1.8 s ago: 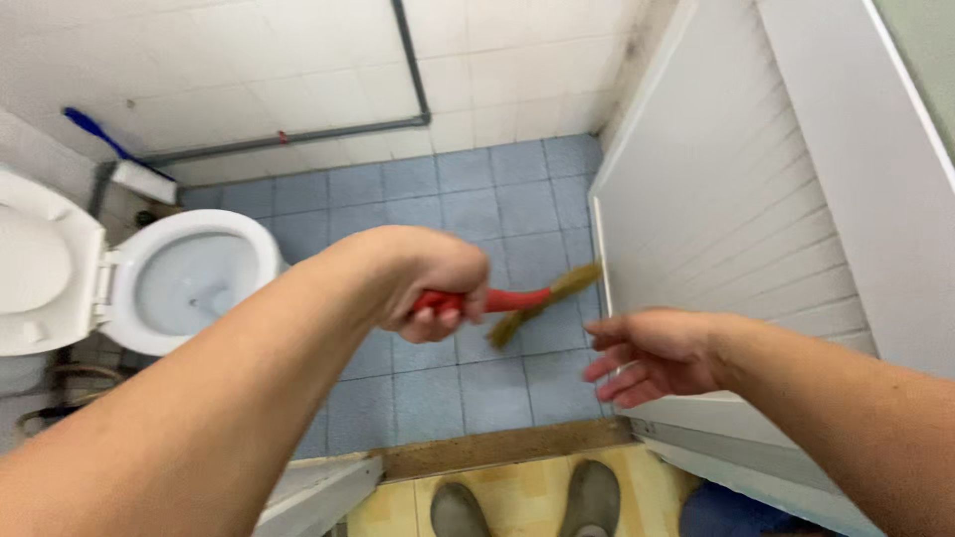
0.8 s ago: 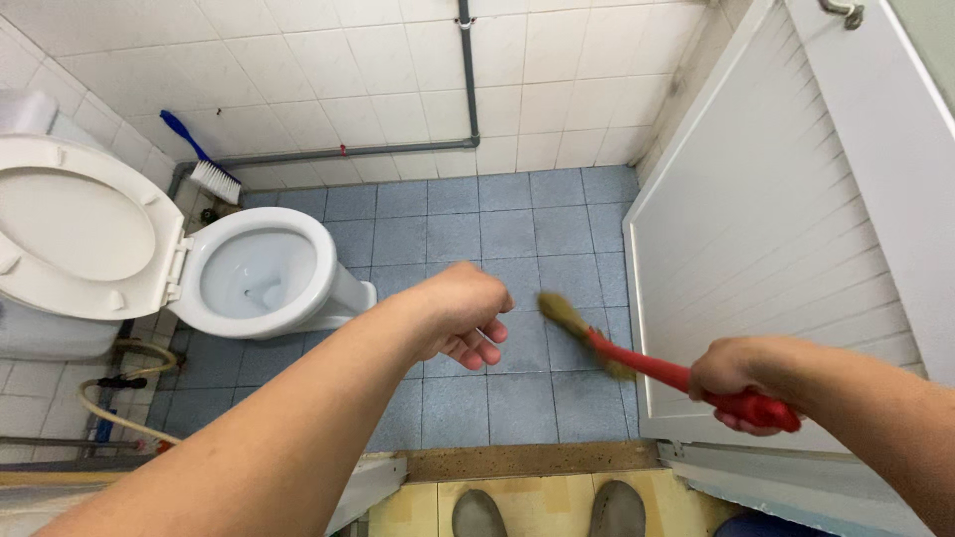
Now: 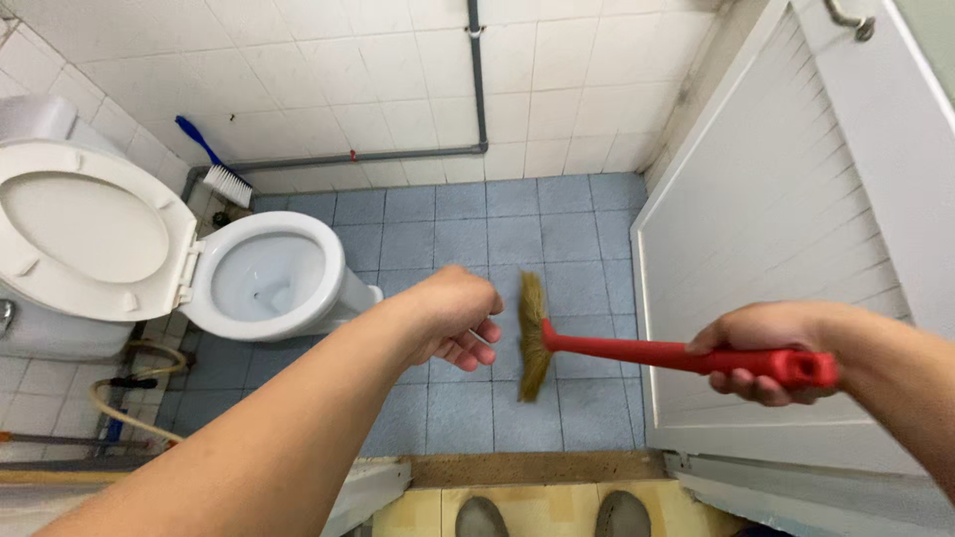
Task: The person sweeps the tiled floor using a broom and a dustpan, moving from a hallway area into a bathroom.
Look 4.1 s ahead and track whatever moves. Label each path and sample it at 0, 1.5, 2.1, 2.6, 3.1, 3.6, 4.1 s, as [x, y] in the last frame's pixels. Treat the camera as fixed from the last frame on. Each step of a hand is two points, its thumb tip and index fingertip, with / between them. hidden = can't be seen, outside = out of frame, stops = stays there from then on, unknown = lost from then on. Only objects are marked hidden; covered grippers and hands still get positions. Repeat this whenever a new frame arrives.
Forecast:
red-handled straw broom: [649, 352] [609, 390] [653, 361] [640, 369] [647, 393] [660, 350] [601, 386]
left hand: [495, 304]/[493, 314] [466, 305]/[466, 316] [462, 307]/[462, 316] [452, 309]/[452, 322] [445, 313]/[446, 324] [433, 310]/[435, 320] [431, 315]/[432, 325]
right hand: [699, 349]/[711, 380] [648, 382]/[653, 413] [683, 370]/[694, 385] [700, 363]/[709, 387] [672, 389]/[679, 413] [719, 360]/[732, 369] [638, 378]/[646, 410]

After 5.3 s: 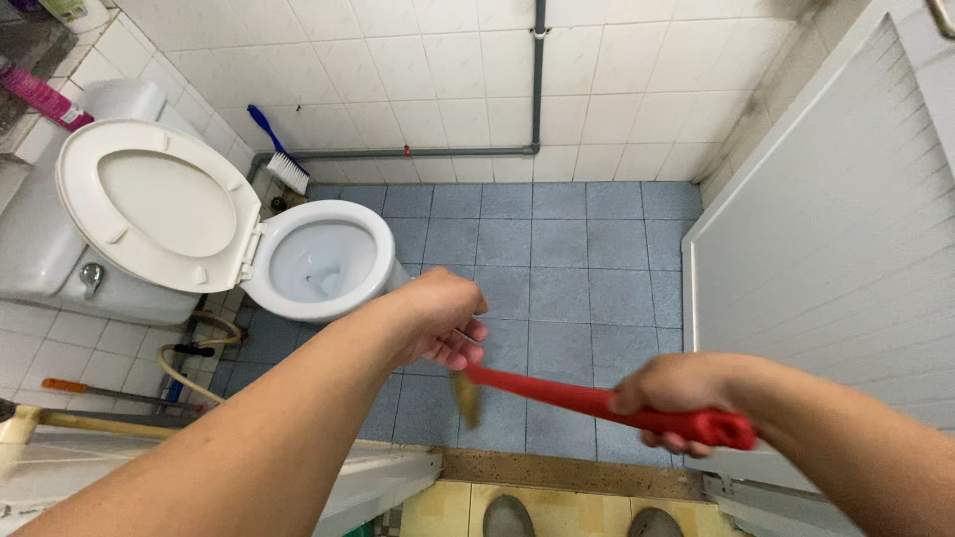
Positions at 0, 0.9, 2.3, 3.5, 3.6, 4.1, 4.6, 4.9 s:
red-handled straw broom: [575, 398] [640, 357] [728, 376] [737, 336] [737, 347] [700, 357] [681, 381] [633, 372]
left hand: [480, 306]/[481, 318] [491, 300]/[494, 313] [525, 282]/[524, 294] [525, 287]/[525, 300] [527, 289]/[526, 302] [511, 287]/[510, 299] [509, 286]/[507, 298] [492, 284]/[493, 298]
right hand: [621, 407]/[624, 407] [689, 361]/[696, 371] [830, 400]/[816, 377] [829, 388]/[837, 367] [805, 383]/[821, 376] [777, 369]/[794, 390] [722, 385]/[729, 409] [699, 395]/[698, 377]

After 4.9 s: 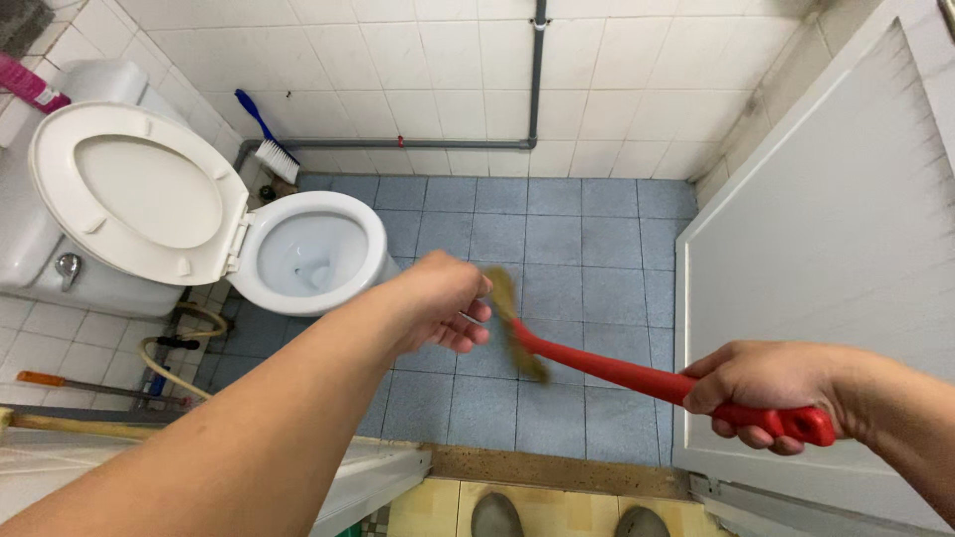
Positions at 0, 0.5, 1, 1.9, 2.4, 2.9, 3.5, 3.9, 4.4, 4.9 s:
red-handled straw broom: [627, 374] [535, 379] [610, 419] outside outside outside outside outside outside outside
left hand: [484, 283]/[485, 297] [459, 289]/[464, 298] [497, 295]/[504, 310] [517, 515]/[518, 514] outside outside outside outside outside outside
right hand: [694, 401]/[692, 380] [587, 387]/[600, 407] [659, 474]/[667, 465] outside outside outside outside outside outside outside

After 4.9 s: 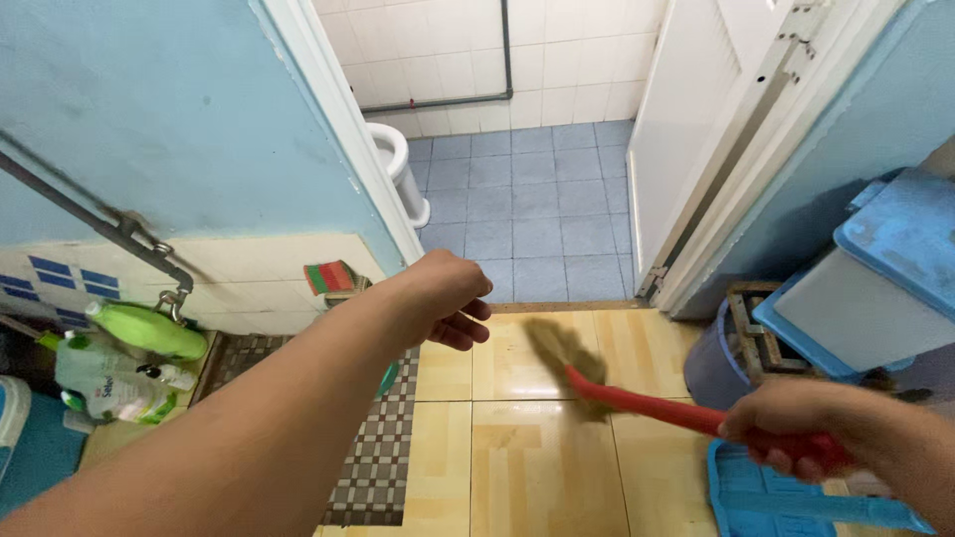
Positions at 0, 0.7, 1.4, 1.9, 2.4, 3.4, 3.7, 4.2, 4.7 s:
red-handled straw broom: [660, 409] [580, 420] [501, 395] [472, 403] [592, 412] [656, 446] [587, 448] [655, 444] [576, 408]
left hand: [484, 283]/[484, 293] [406, 302]/[411, 313] [327, 322]/[338, 332] [328, 321]/[339, 332] [365, 312]/[373, 325] [449, 330]/[451, 338] [487, 323]/[486, 333] [501, 330]/[500, 337] [508, 334]/[506, 342]
right hand: [735, 429]/[750, 438] [636, 435]/[650, 444] [561, 410]/[570, 408] [526, 401]/[543, 418] [646, 442]/[664, 444] [701, 500]/[718, 510] [654, 471]/[665, 485] [705, 491]/[724, 506] [638, 414]/[659, 448]

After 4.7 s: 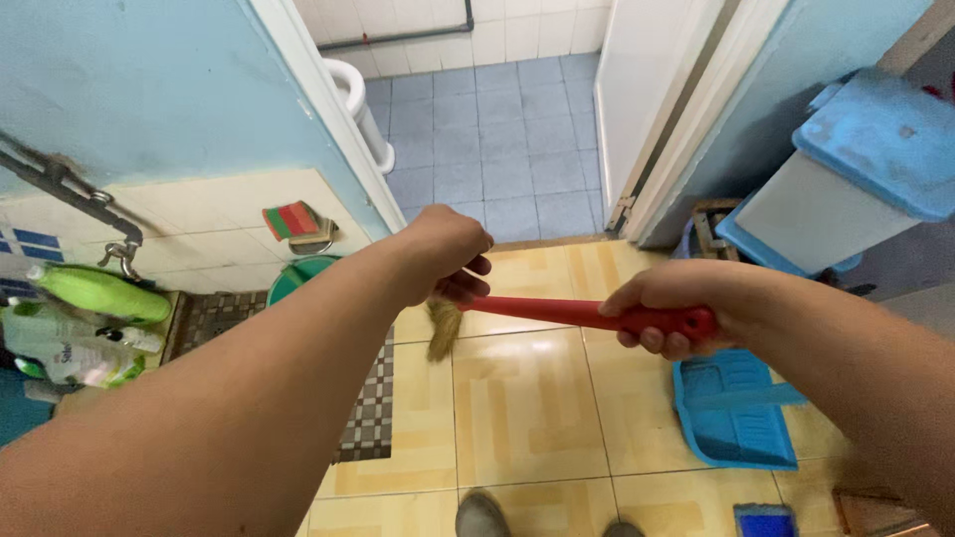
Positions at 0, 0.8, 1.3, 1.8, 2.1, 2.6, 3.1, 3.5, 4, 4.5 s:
red-handled straw broom: [552, 310] [718, 272] [685, 314] [659, 360] [684, 315] [640, 341] [692, 279] [596, 350] [640, 263] [550, 346]
left hand: [484, 239]/[482, 250] [467, 234]/[466, 245] [470, 236]/[468, 246] [467, 236]/[464, 246] [463, 236]/[462, 246] [455, 241]/[455, 251] [439, 241]/[439, 253] [420, 251]/[422, 261] [394, 250]/[397, 261] [365, 253]/[372, 264]
right hand: [610, 309]/[630, 338] [815, 305]/[820, 290] [763, 325]/[778, 332] [708, 382]/[727, 384] [780, 344]/[779, 322] [687, 383]/[698, 382] [780, 323]/[772, 301] [634, 384]/[643, 382] [713, 302]/[718, 286] [617, 362]/[622, 351]

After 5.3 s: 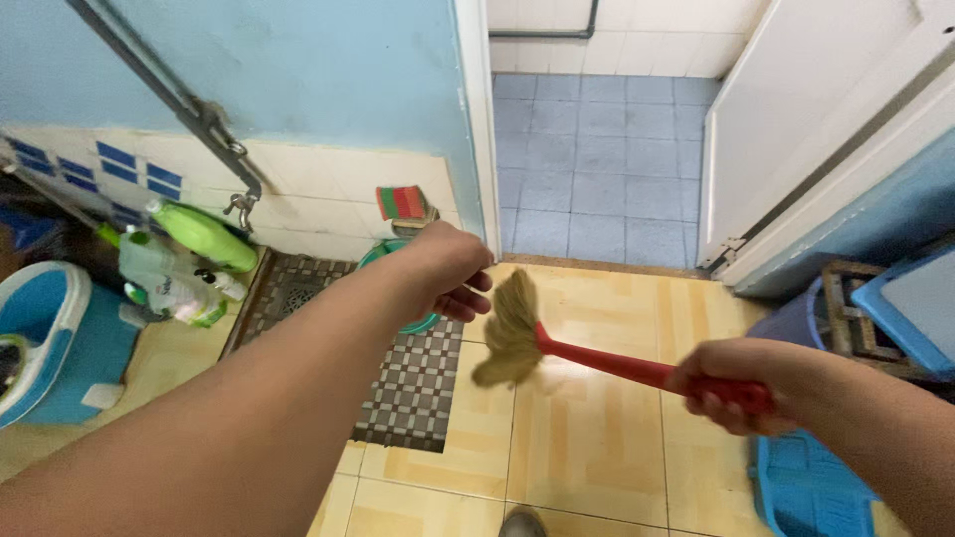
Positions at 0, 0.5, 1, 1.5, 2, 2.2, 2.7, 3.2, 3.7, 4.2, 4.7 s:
red-handled straw broom: [612, 364] [698, 297] [604, 165] [696, 163] [610, 106] [628, 128] [643, 77] [643, 90] [725, 51] [692, 121] [730, 104]
left hand: [489, 255]/[487, 268] [523, 210]/[520, 223] [550, 79]/[550, 98] [578, 43]/[577, 56] outside/[593, 7] outside outside outside stops
right hand: [671, 386]/[693, 397] [763, 331]/[773, 334] [645, 182]/[656, 190] [730, 182]/[734, 189] [646, 115]/[658, 126] [669, 132]/[679, 146] [682, 80]/[686, 98] [682, 84]/[690, 100] [781, 56]/[788, 57] [743, 107]/[761, 124] [763, 100]/[778, 114]

